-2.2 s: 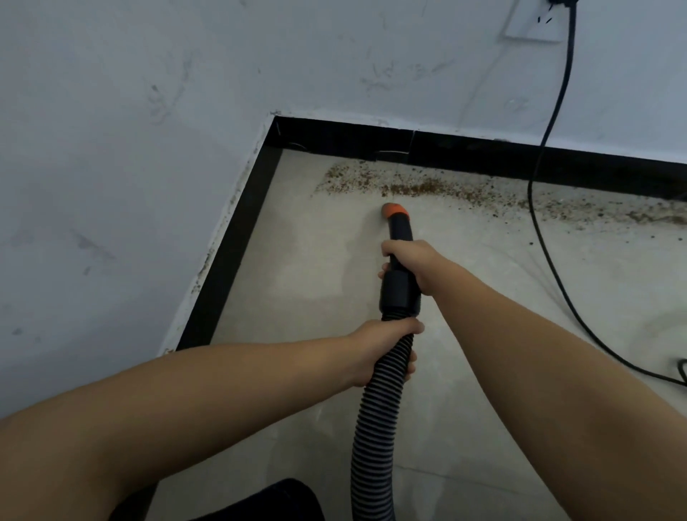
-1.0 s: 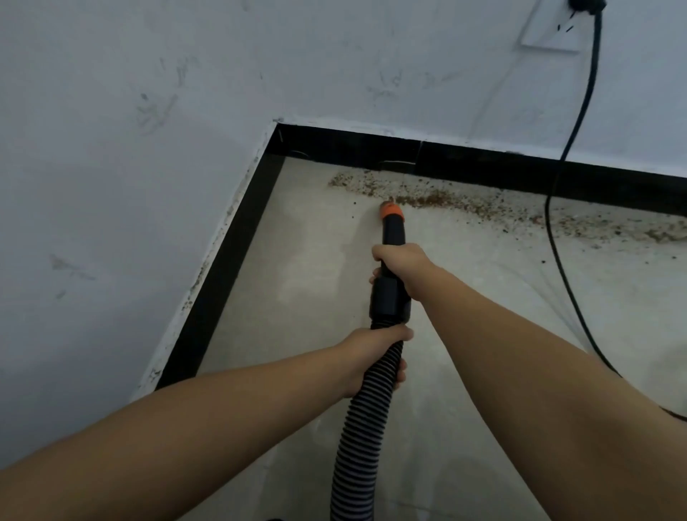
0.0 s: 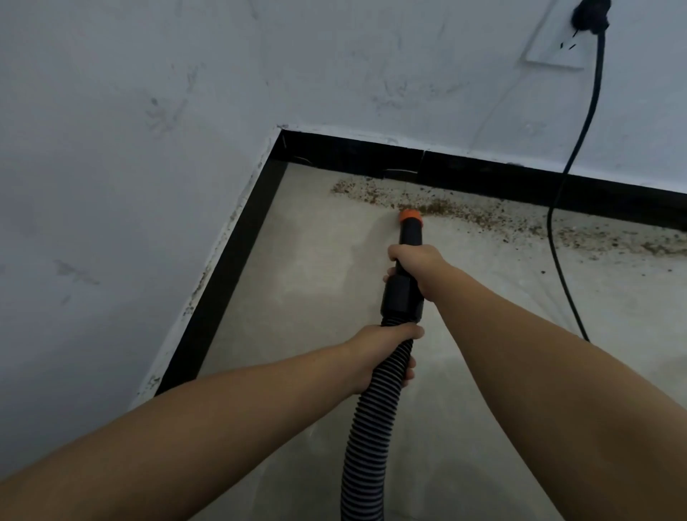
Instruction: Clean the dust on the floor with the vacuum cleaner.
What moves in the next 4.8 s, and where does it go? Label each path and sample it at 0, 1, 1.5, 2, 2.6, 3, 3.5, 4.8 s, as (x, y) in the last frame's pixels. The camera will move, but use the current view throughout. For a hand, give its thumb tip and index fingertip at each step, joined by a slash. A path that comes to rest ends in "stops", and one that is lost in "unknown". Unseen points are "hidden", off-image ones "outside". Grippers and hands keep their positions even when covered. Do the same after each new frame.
black vacuum hose with orange-trimmed nozzle: (403, 299) (410, 288) (353, 275) (377, 271) (376, 267) (354, 256) (412, 265) (452, 315)
left hand: (423, 335)/(412, 347) (431, 320)/(419, 332) (379, 304)/(372, 320) (401, 302)/(393, 315) (399, 294)/(392, 308) (381, 277)/(377, 292) (437, 292)/(427, 305) (481, 355)/(468, 367)
right hand: (388, 260)/(398, 256) (394, 251)/(402, 249) (335, 242)/(343, 237) (360, 237)/(369, 234) (360, 234)/(368, 231) (332, 223)/(340, 220) (395, 230)/(403, 227) (435, 275)/(441, 272)

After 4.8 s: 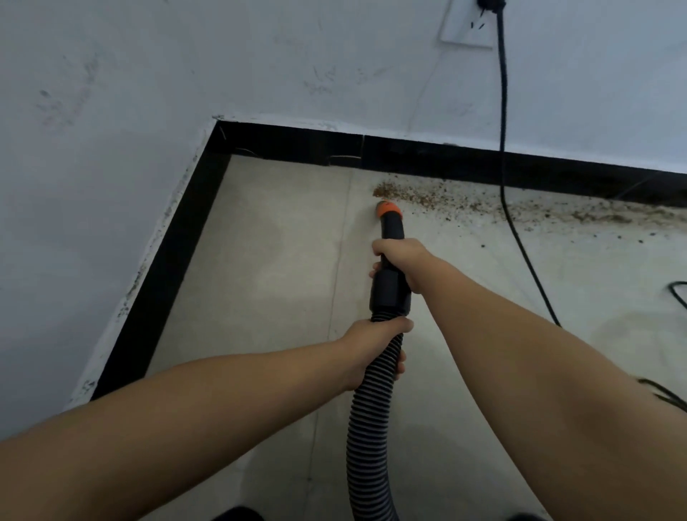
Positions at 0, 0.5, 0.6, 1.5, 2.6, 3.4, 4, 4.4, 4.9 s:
black vacuum hose with orange-trimmed nozzle: (390, 292) (485, 328) (499, 331) (486, 309) (483, 302) (428, 283) (483, 285) (425, 285) (462, 282)
left hand: (414, 327)/(403, 339) (507, 372)/(488, 380) (525, 376)/(504, 381) (511, 347)/(495, 355) (515, 335)/(505, 346) (462, 311)/(454, 323) (514, 316)/(503, 326) (458, 311)/(452, 322) (493, 310)/(483, 320)
right hand: (374, 256)/(381, 253) (469, 286)/(473, 286) (485, 289)/(488, 289) (473, 267)/(480, 269) (458, 263)/(464, 262) (403, 247)/(407, 244) (461, 247)/(468, 247) (399, 249)/(403, 246) (439, 244)/(447, 243)

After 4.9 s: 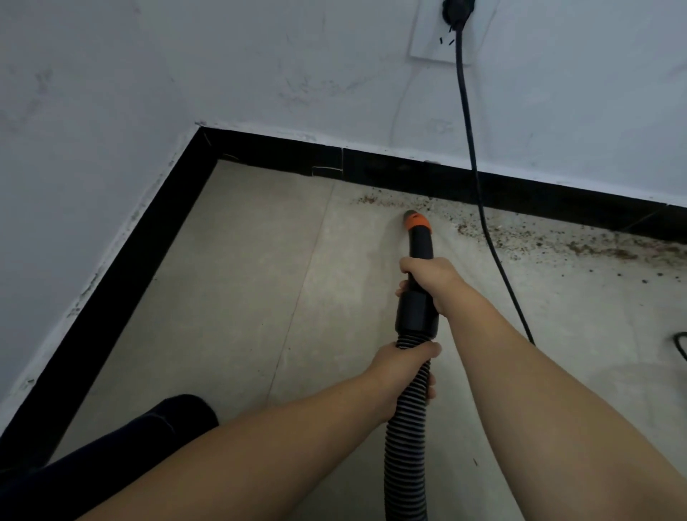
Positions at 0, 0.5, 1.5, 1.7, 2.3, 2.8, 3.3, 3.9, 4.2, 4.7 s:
black vacuum hose with orange-trimmed nozzle: (416, 314) (423, 303) (444, 298) (445, 290) (387, 285) (409, 310) (486, 405) (650, 512) (643, 482) (593, 445)
left hand: (441, 350)/(431, 359) (448, 338)/(438, 348) (467, 335)/(454, 345) (467, 326)/(455, 335) (413, 315)/(405, 326) (438, 343)/(428, 356) (527, 458)/(513, 467) outside outside outside
right hand: (400, 270)/(409, 269) (406, 262)/(414, 261) (428, 258)/(436, 257) (430, 251)/(439, 251) (368, 246)/(375, 245) (388, 269)/(394, 266) (457, 348)/(460, 344) (588, 411)/(598, 415) (597, 404)/(604, 408) (555, 378)/(563, 378)

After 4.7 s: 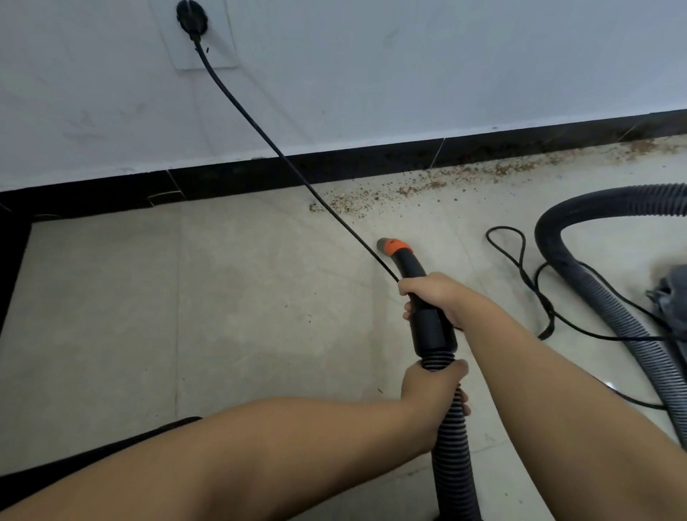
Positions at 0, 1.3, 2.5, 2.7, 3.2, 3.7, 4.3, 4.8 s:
black vacuum hose with orange-trimmed nozzle: (433, 331) (423, 289) (397, 271) (376, 279) (361, 275) (402, 253) (341, 263) (388, 246)
left hand: (465, 368)/(458, 375) (450, 315)/(445, 322) (424, 296)/(420, 305) (407, 300)/(402, 311) (393, 292)/(392, 303) (425, 277)/(420, 284) (371, 279)/(368, 289) (408, 267)/(401, 275)
right hand: (399, 295)/(406, 293) (394, 259)/(400, 255) (374, 244)/(381, 240) (349, 250)/(355, 246) (332, 246)/(339, 242) (379, 227)/(385, 224) (312, 237)/(318, 231) (369, 218)/(375, 217)

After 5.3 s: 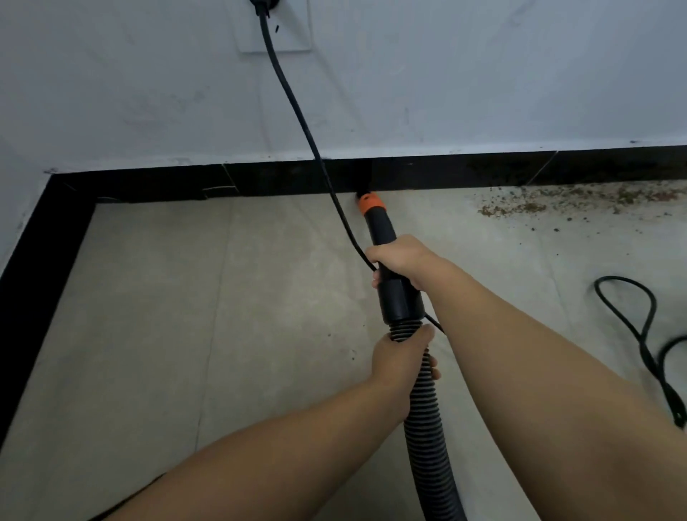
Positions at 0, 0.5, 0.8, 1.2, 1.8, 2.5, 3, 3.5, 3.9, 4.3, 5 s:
black vacuum hose with orange-trimmed nozzle: (400, 301) (468, 342) (528, 367) (569, 364) (632, 340) (614, 348) (673, 352) (623, 323) (577, 329) (597, 314) (588, 299)
left hand: (434, 330)/(430, 339) (517, 388)/(505, 395) (574, 429)/(550, 428) (615, 440)/(585, 437) (678, 399)/(650, 398) (660, 403)/(639, 406) outside (665, 373)/(647, 377) (620, 378)/(605, 384) (631, 356)/(619, 361) (620, 337)/(609, 344)
right hand: (368, 261)/(378, 258) (426, 298)/(431, 293) (494, 315)/(502, 312) (544, 305)/(555, 307) (603, 287)/(616, 291) (580, 294)/(585, 292) (642, 298)/(651, 303) (587, 272)/(596, 274) (536, 278)/(544, 277) (568, 263)/(577, 265) (558, 252)/(567, 252)

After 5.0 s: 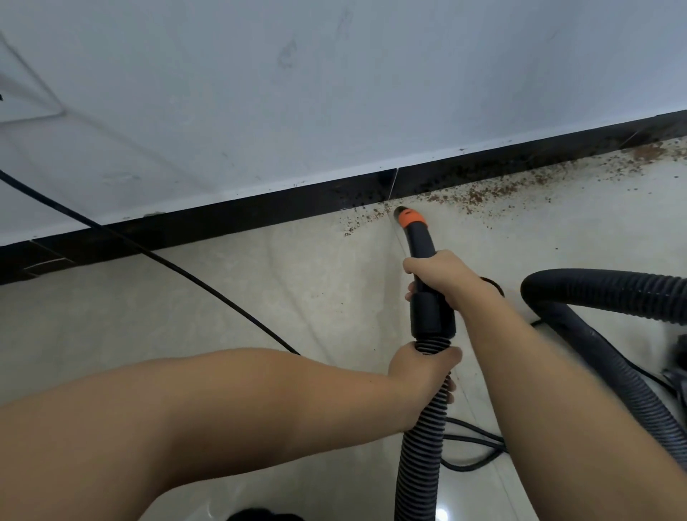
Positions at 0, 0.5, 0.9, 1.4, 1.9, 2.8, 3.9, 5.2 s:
black vacuum hose with orange-trimmed nozzle: (432, 316) (378, 337) (419, 309) (412, 301) (392, 320) (380, 311) (472, 327) (427, 288)
left hand: (457, 352)/(449, 360) (411, 374)/(403, 385) (441, 342)/(432, 350) (432, 332)/(424, 343) (419, 358)/(411, 367) (407, 347)/(400, 359) (486, 375)/(467, 381) (424, 319)/(416, 326)
right hand: (405, 271)/(414, 269) (348, 289)/(357, 283) (400, 262)/(409, 261) (391, 257)/(400, 254) (365, 275)/(374, 270) (353, 268)/(363, 264) (465, 283)/(468, 284) (439, 250)/(447, 252)

